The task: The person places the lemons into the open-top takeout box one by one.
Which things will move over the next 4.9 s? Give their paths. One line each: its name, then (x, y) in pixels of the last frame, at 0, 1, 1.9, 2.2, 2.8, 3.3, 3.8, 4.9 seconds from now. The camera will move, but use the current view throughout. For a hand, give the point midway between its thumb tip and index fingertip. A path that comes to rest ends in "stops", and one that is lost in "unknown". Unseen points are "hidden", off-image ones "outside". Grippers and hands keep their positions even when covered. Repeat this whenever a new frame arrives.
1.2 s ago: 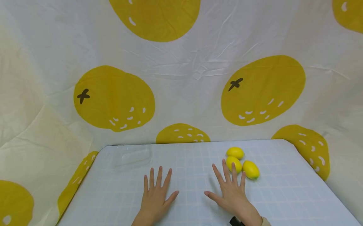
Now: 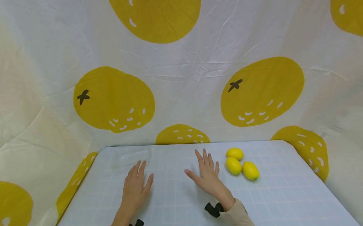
clear plastic takeout box: (132, 157) (132, 157) (133, 157) (133, 158) (138, 161) (146, 166) (155, 174) (179, 183)
left hand: (147, 170) (105, 169) (105, 171) (105, 172) (110, 171) (116, 170) (124, 169) (158, 164)
right hand: (190, 161) (161, 154) (152, 158) unknown

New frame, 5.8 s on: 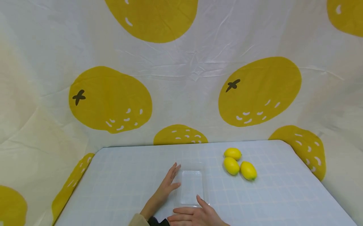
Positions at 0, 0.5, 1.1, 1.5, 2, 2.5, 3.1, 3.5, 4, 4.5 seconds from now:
left hand: (177, 174) (177, 179) (179, 182) (180, 181) (178, 178) (162, 175) (167, 178) (179, 185) (183, 190) (184, 191)
right hand: (184, 206) (188, 202) (187, 206) (187, 206) (180, 223) (211, 188) (231, 162) (232, 159) (232, 168) (228, 171)

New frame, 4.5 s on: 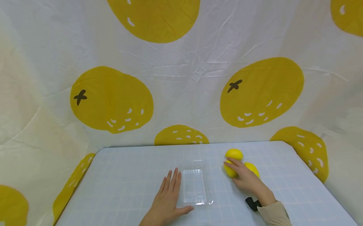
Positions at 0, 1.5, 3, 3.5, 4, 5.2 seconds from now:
yellow lemon: (230, 169) (225, 169) (192, 168) (191, 170) (189, 173) (188, 173)
right hand: (230, 172) (221, 174) (188, 171) (186, 172) (185, 176) (188, 174)

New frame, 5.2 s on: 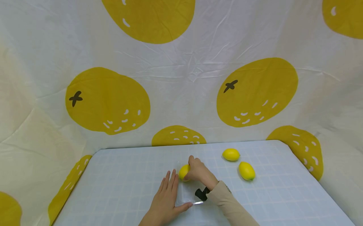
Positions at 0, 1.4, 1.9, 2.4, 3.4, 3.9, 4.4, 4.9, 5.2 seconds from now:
yellow lemon: (246, 171) (246, 171) (246, 171) (246, 171) (246, 170) (246, 170) (245, 168) (232, 163) (223, 164)
right hand: (186, 174) (215, 154) (245, 151) (250, 163) (247, 173) (246, 172) (244, 168) (233, 164) (222, 166)

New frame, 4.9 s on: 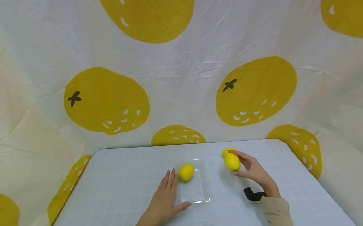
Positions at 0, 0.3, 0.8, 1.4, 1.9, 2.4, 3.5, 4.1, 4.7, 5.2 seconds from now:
yellow lemon: (232, 162) (223, 163) (206, 167) (198, 176) (197, 183) stops
right hand: (233, 164) (222, 165) (205, 170) (196, 179) (196, 186) (196, 188) (194, 187) (195, 185) (209, 151) (232, 144)

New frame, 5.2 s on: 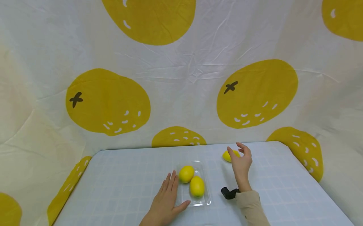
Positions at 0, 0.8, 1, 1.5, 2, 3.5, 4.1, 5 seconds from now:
yellow lemon: (231, 156) (231, 155) (230, 155) (230, 155) (228, 155) (227, 149) (223, 146) (202, 160)
right hand: (233, 146) (231, 153) (230, 154) (230, 154) (229, 154) (225, 148) (219, 145) (198, 162)

